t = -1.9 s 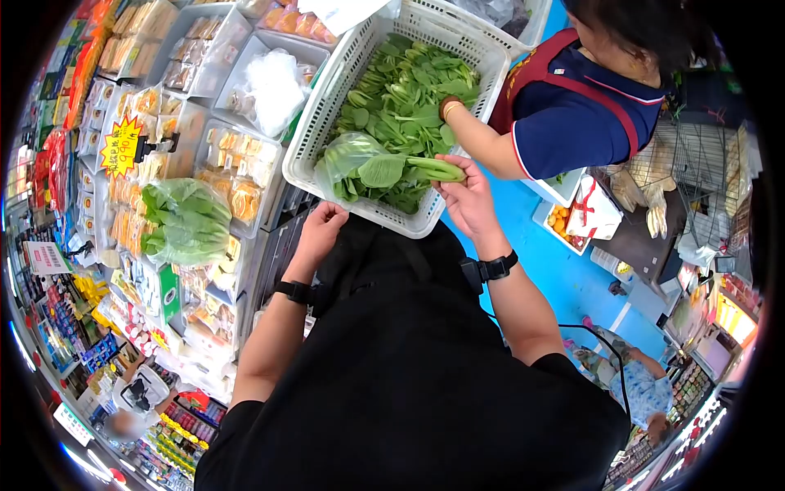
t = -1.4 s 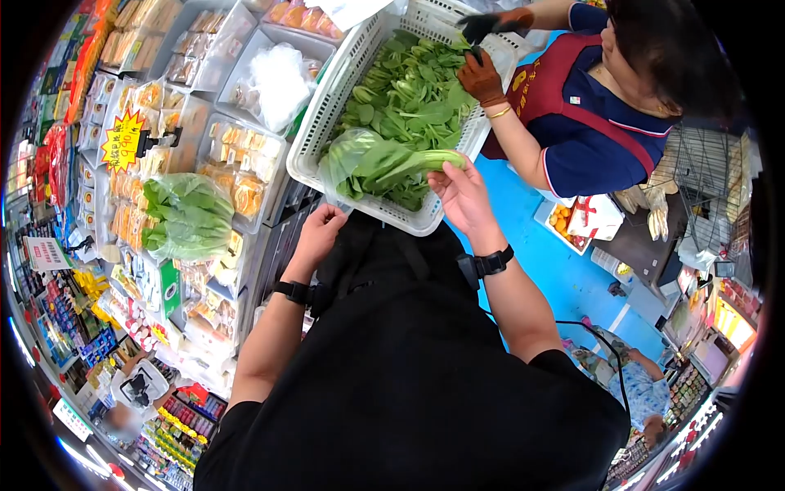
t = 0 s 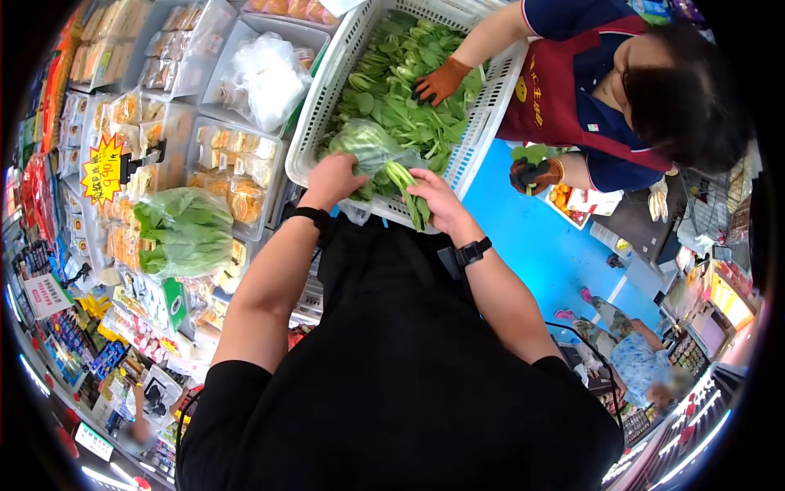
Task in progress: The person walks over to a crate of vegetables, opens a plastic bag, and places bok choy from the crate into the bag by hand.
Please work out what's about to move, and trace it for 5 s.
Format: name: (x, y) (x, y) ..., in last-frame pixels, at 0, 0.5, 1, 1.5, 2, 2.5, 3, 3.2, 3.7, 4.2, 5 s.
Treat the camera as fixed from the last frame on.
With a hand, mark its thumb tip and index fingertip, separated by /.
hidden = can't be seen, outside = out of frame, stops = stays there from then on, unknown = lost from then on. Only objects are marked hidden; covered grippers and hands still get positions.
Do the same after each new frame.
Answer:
bok choy with broad leaves: (408, 190) (399, 188) (390, 176) (375, 171) (363, 168) (358, 163) (370, 175) hidden hidden hidden hidden
small bok choy: hidden hidden hidden hidden hidden hidden hidden hidden (434, 148) (432, 172) (394, 180)
left hand: (361, 169)/(353, 162) (363, 170)/(357, 167) (359, 158)/(355, 159) (357, 149)/(354, 148) (354, 151)/(352, 149) (345, 146)/(342, 141) (360, 208)/(353, 206) (347, 208)/(341, 206) (347, 210)/(341, 209) (353, 210)/(347, 208) (365, 148)/(358, 149)
right hand: (408, 184)/(406, 171) (399, 186)/(397, 172) (392, 175)/(394, 161) (372, 169)/(379, 152) (362, 162)/(363, 150) (371, 175)/(366, 158) (425, 166)/(422, 157) (427, 158)/(430, 141) (431, 147)/(441, 141) (432, 160)/(430, 154) (390, 173)/(393, 167)

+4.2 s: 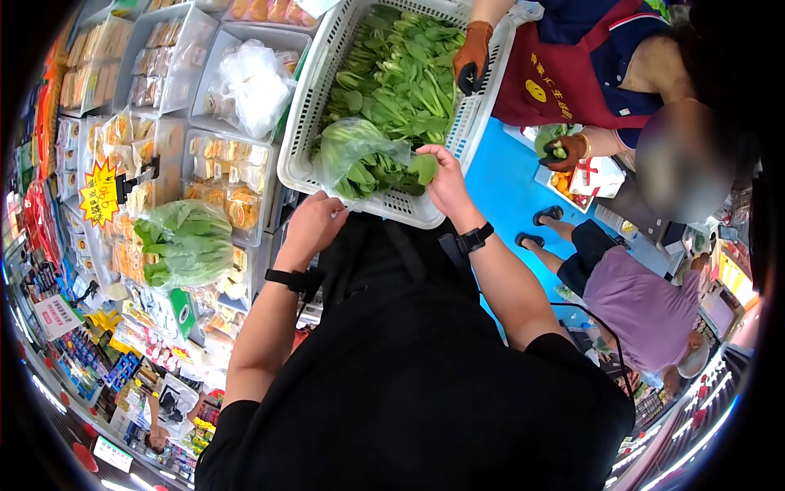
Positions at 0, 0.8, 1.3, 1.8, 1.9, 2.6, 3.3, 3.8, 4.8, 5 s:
small bok choy: (422, 167) (386, 177) (365, 169) (360, 170) (360, 172) hidden hidden hidden hidden hidden
left hand: (345, 211)/(340, 210) (354, 148)/(347, 150) (351, 139)/(345, 141) (353, 149)/(347, 150) (352, 146)/(345, 148) (342, 143)/(337, 146) (378, 199)/(372, 181) (351, 189)/(340, 192) (344, 198)/(335, 183) (345, 197)/(337, 182)
right hand: (421, 155)/(419, 149) (381, 170)/(384, 164) (381, 151)/(379, 141) (364, 153)/(361, 141) (364, 148)/(362, 134) (365, 155)/(375, 134) (388, 149)/(396, 144) (415, 145)/(414, 134) (425, 128)/(422, 126) (415, 130)/(416, 127)

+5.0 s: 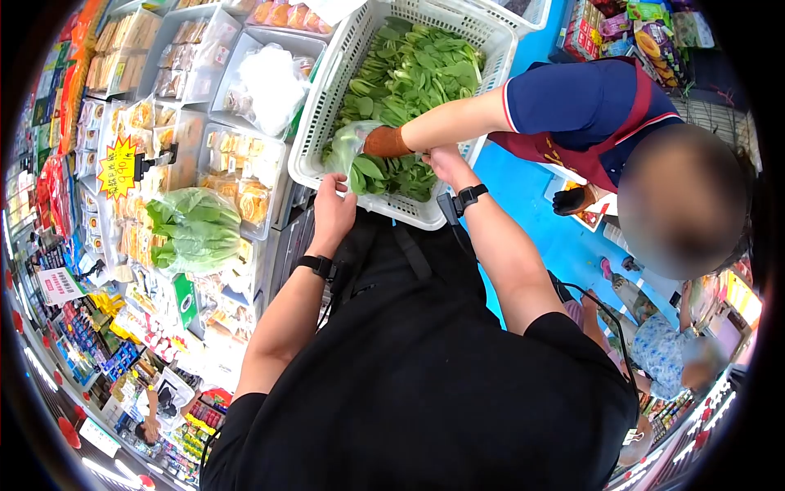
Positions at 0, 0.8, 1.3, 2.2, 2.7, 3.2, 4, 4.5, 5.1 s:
clear plastic produce bag: (356, 152) (359, 152) (363, 150) (366, 145) (370, 145) stops
large leafy bok choy: hidden hidden hidden hidden hidden hidden (368, 76) (361, 67) (391, 100)
left hand: (350, 191)/(343, 177) (354, 194)/(349, 179) (341, 188)/(345, 178) (348, 143)/(345, 139) (350, 146)/(346, 144) (363, 166)/(360, 166) (360, 97)/(358, 86) (343, 80)/(335, 82) (344, 129)/(339, 114)
right hand: (421, 133)/(421, 130) (422, 137)/(420, 134) (403, 156)/(409, 143) (375, 156)/(374, 151) (352, 165)/(356, 165) (417, 134)/(419, 131) (434, 195)/(436, 191) (424, 164)/(427, 160) (367, 111)/(370, 103)

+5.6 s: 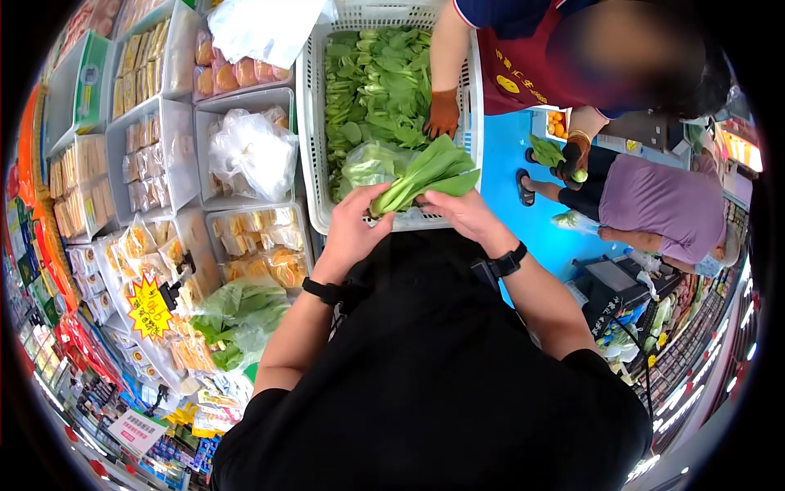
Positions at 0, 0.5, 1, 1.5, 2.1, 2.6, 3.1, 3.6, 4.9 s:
large leafy bok choy: (423, 177) (443, 214) (467, 231) (445, 199) (401, 214) hidden hidden hidden hidden
left hand: (391, 214)/(387, 183) (429, 244)/(446, 228) (460, 247)/(462, 230) (386, 207)/(361, 199) (380, 221)/(364, 214) (373, 222)/(367, 217) (344, 221)/(342, 216) (343, 225)/(342, 220) (354, 227)/(352, 223)
right hand: (432, 188)/(426, 170) (447, 237)/(440, 191) (467, 235)/(461, 208) (456, 205)/(444, 181) (397, 208)/(390, 189) (368, 213)/(357, 203) (424, 161)/(422, 155) (426, 142)/(430, 130) (421, 142)/(424, 132)

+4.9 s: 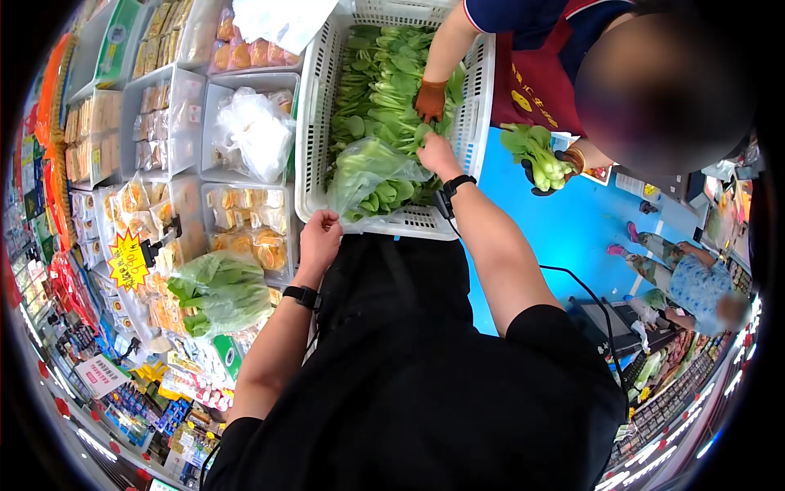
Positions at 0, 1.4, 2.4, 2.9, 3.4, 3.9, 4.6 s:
slender bok choy: (415, 134) (376, 150) (357, 165) (382, 169) (408, 217) (426, 193) (380, 133)
left hand: (335, 221)/(335, 216) (332, 216)/(328, 212) (351, 197)/(348, 180) (369, 207)/(365, 200) (394, 234)/(396, 229) (367, 193)/(354, 184) (362, 189)/(359, 187)
right hand: (422, 147)/(428, 138) (396, 145)/(399, 142) (371, 192)/(376, 187) (393, 209)/(398, 185) (408, 241)/(396, 195) (416, 192)/(422, 181) (410, 114)/(413, 112)

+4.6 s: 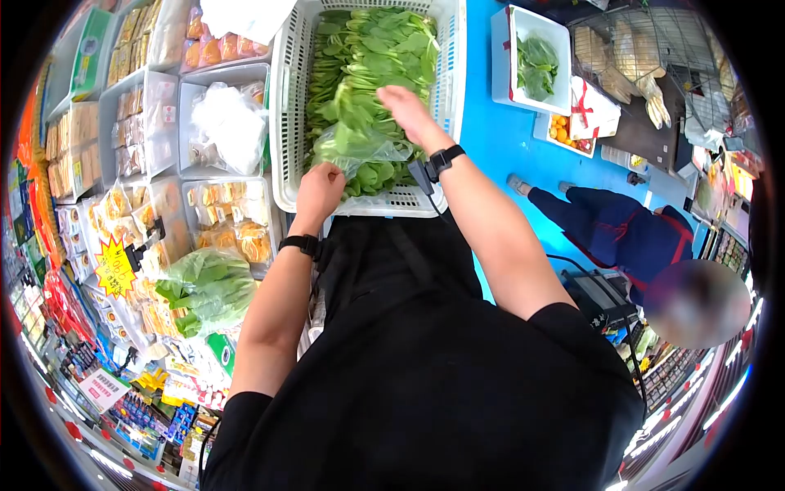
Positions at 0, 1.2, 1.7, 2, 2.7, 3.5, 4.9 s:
long-stemmed bok choy: hidden (384, 116) (415, 106) (391, 101) (384, 117) (431, 135) (353, 172)
left hand: (339, 172)/(336, 170) (331, 171)/(330, 166) (335, 162)/(336, 156) (329, 147)/(328, 143) (318, 148)/(325, 131) (347, 152)/(338, 138) (343, 142)/(339, 143)
right hand: (383, 93)/(386, 91) (407, 130)/(411, 124) (444, 111)/(449, 102) (454, 110)/(457, 94) (438, 120)/(452, 100) (460, 104)/(453, 87) (358, 157)/(356, 151)

